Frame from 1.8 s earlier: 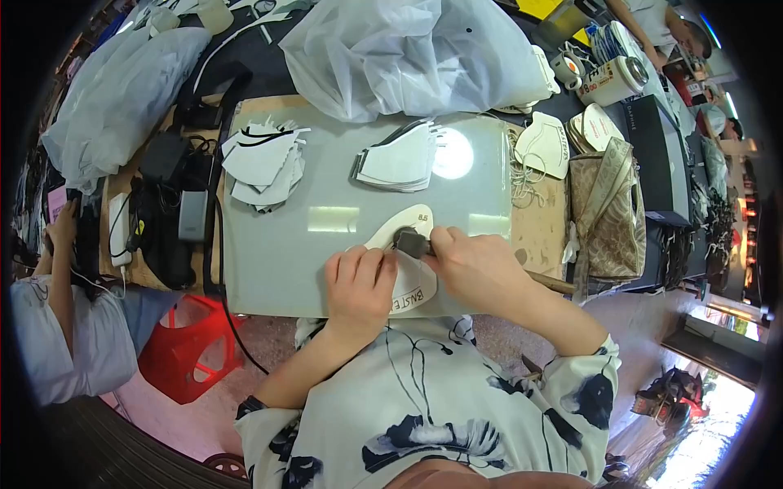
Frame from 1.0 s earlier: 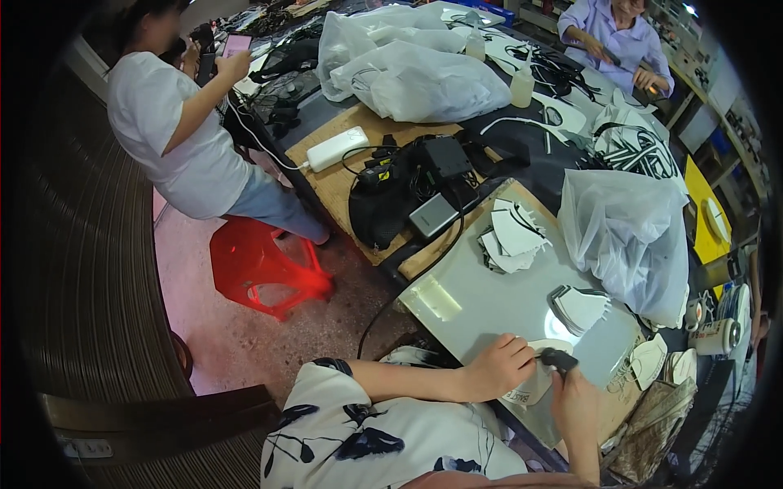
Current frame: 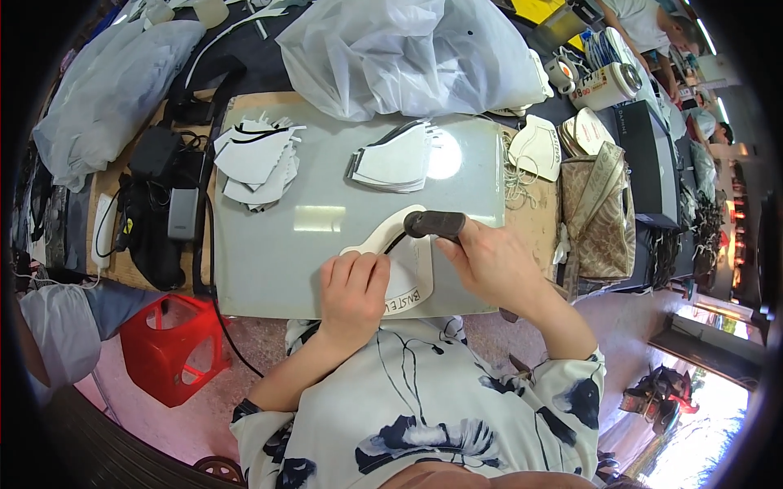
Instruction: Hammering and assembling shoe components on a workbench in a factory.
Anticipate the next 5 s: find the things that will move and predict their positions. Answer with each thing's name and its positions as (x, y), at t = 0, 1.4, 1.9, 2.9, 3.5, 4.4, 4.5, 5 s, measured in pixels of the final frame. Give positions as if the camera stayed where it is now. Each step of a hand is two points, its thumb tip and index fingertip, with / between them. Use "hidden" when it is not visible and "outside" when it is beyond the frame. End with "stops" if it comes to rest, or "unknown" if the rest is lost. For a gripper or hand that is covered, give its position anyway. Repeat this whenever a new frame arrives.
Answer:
wooden-handled hammer: (443, 226) (408, 252) (409, 254) (405, 264) (403, 267) (397, 275) stops
white shoe panel with black trim: (401, 267) (398, 271) (400, 274) (396, 276) (394, 277) stops
left hand: (378, 278)/(383, 259) (376, 282)/(382, 261) (379, 280)/(384, 262) (373, 282)/(372, 270) (369, 290)/(369, 277) (367, 290)/(363, 280) (367, 290)/(363, 281) (365, 290)/(358, 284)
right hand: (439, 243)/(464, 239) (416, 262)/(441, 250) (417, 266)/(443, 257) (416, 275)/(439, 264) (413, 275)/(437, 266) (408, 283)/(430, 268) (408, 283)/(430, 268) (397, 278)/(421, 267)

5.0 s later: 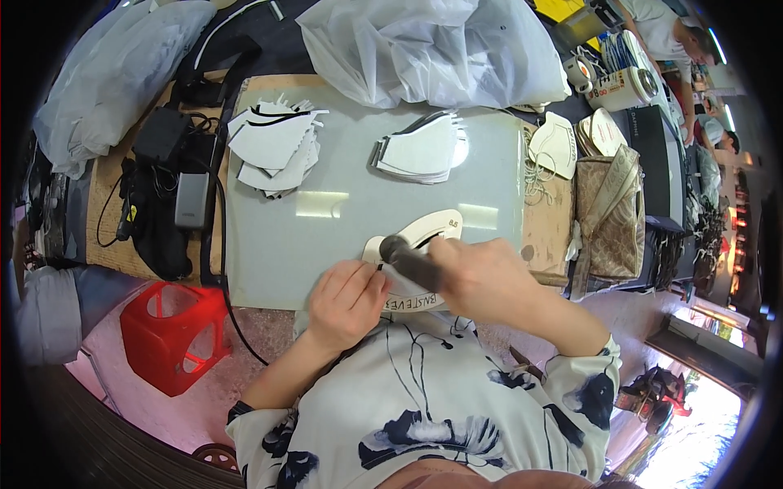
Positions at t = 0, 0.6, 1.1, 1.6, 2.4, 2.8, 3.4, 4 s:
wooden-handled hammer: (416, 265) (478, 220) (471, 216) (435, 250) (486, 211) (483, 206) (479, 205) (489, 204)
white shoe panel with black trim: (411, 273) (415, 265) (416, 263) (412, 268) (425, 254) (424, 241) (440, 233) (456, 234)
left hand: (385, 281)/(379, 275) (385, 282)/(386, 263) (381, 277)/(383, 260) (379, 274)/(382, 259) (453, 260)/(421, 243) (439, 245)/(420, 243) (451, 249)/(432, 243) (457, 244)/(438, 247)
right hand: (421, 271)/(445, 261) (464, 240)/(481, 234) (466, 237)/(489, 236) (438, 262)/(459, 254) (473, 220)/(468, 235) (473, 213)/(467, 226) (469, 211)/(461, 218) (480, 213)/(468, 217)

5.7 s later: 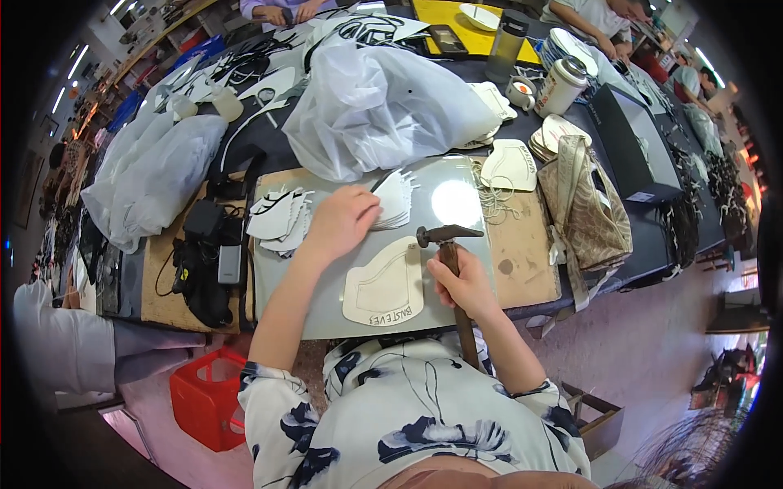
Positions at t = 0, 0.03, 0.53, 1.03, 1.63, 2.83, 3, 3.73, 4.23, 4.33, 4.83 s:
wooden-handled hammer: (449, 257) (449, 256) (447, 257) (447, 238) (438, 259) (448, 257) (456, 251) (451, 240) (450, 241) (449, 242) (424, 253)
white shoe panel with black trim: (385, 200) (386, 201) (387, 200) (413, 253) (389, 283) (391, 285) stops
left hand: (380, 220)/(376, 203) (378, 220)/(374, 205) (374, 191)/(373, 189) (414, 268)/(405, 251) (383, 291)/(375, 287) (385, 294)/(373, 289) (385, 295)/(371, 290) (388, 293)/(371, 286) (388, 292)/(373, 286) (387, 292)/(370, 285) (385, 290)/(359, 286)
right hand: (431, 261)/(436, 267) (431, 262)/(436, 267) (430, 261)/(434, 268) (418, 249)/(427, 240) (420, 271)/(430, 271) (430, 263)/(434, 268) (440, 254)/(441, 259) (436, 239)/(437, 244) (436, 241)/(436, 245) (436, 241)/(436, 244) (410, 258)/(410, 249)

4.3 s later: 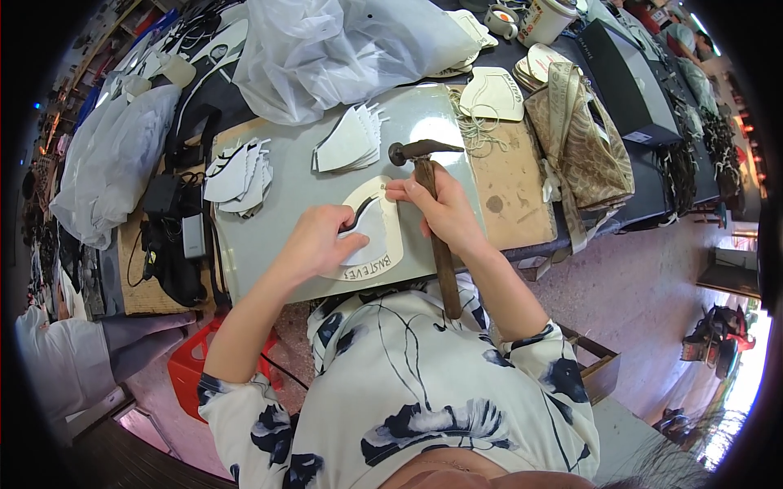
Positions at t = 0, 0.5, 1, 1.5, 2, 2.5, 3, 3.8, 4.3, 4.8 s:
wooden-handled hammer: (425, 178) (397, 193) (400, 195) (398, 194) (426, 200) (405, 212) (410, 209) (413, 200) (400, 207) (408, 201)
cream template with handwritten lettering: (367, 233) (369, 235) (366, 238) (366, 238) (369, 235) (370, 235) (374, 235) (385, 240) stops
white shoe panel with black trim: (365, 232) (366, 236) (363, 242) (365, 240) (370, 235) (372, 234) (375, 234) (387, 239) stops
left hand: (361, 241)/(341, 235) (359, 240)/(329, 238) (343, 246)/(331, 258) (353, 258)/(332, 227) (392, 294)/(387, 243) (382, 277)/(376, 245) (367, 216)/(366, 209) (378, 240)/(381, 218) (379, 237)/(381, 218) (375, 234)/(380, 219)
right hand: (410, 178)/(411, 182) (381, 201)/(381, 191) (384, 202)/(384, 194) (382, 200)/(383, 195) (430, 212)/(442, 199) (410, 227)/(434, 216) (413, 225)/(438, 216) (416, 212)/(443, 205) (407, 214)/(434, 204) (416, 215)/(441, 204)

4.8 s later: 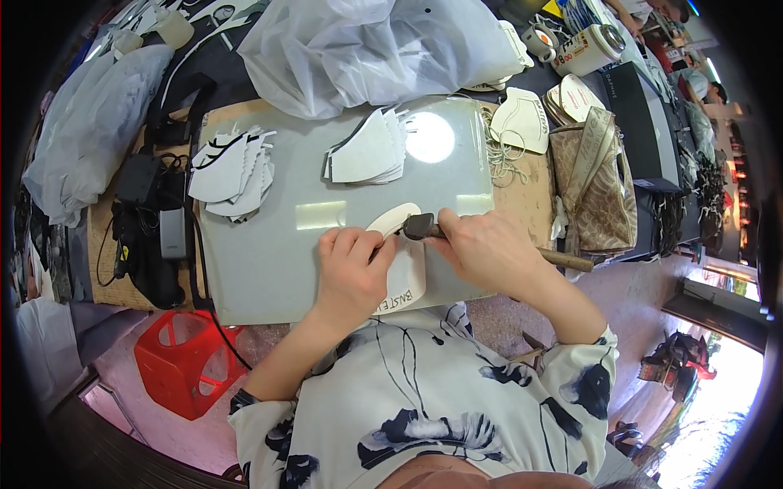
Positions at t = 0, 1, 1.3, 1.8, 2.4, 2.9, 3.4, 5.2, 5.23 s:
wooden-handled hammer: (425, 226) (419, 231) (426, 227) (418, 233) (407, 239) (415, 236) (403, 242) (396, 261) (398, 261)
left hand: (384, 255)/(392, 240) (378, 266)/(383, 246) (381, 267)/(386, 245) (372, 261)/(376, 242) (379, 273)/(384, 252) (374, 272)/(376, 260) (375, 275)/(377, 260) (367, 283)/(369, 274) (368, 283)/(369, 273)
right hand: (432, 243)/(459, 234) (433, 246)/(453, 234) (426, 246)/(454, 237) (423, 249)/(451, 240) (417, 257)/(441, 245) (418, 254)/(445, 242) (410, 259)/(439, 248) (405, 275)/(432, 261) (405, 274)/(432, 260)

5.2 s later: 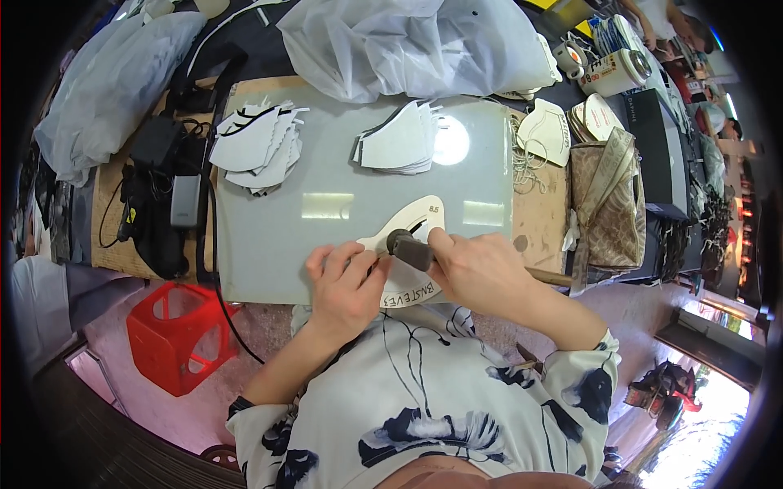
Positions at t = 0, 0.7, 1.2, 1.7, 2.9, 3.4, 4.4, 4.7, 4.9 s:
wooden-handled hammer: (415, 252) (411, 255) (399, 264) (398, 243) (438, 219) (449, 235) (451, 231) (450, 230) (441, 226)
left hand: (381, 271)/(384, 261) (370, 278)/(371, 267) (372, 278)/(370, 270) (365, 282)/(359, 280) (365, 280)/(369, 260) (401, 240)/(398, 237) (405, 226)/(394, 225) (402, 228)/(394, 226) (395, 244)/(393, 236)
right hand: (421, 266)/(449, 255) (426, 269)/(444, 255) (409, 274)/(435, 259) (395, 262)/(422, 252) (437, 239)/(460, 232) (451, 251)/(476, 250) (449, 247)/(471, 243) (449, 246)/(474, 245) (441, 241)/(468, 239)

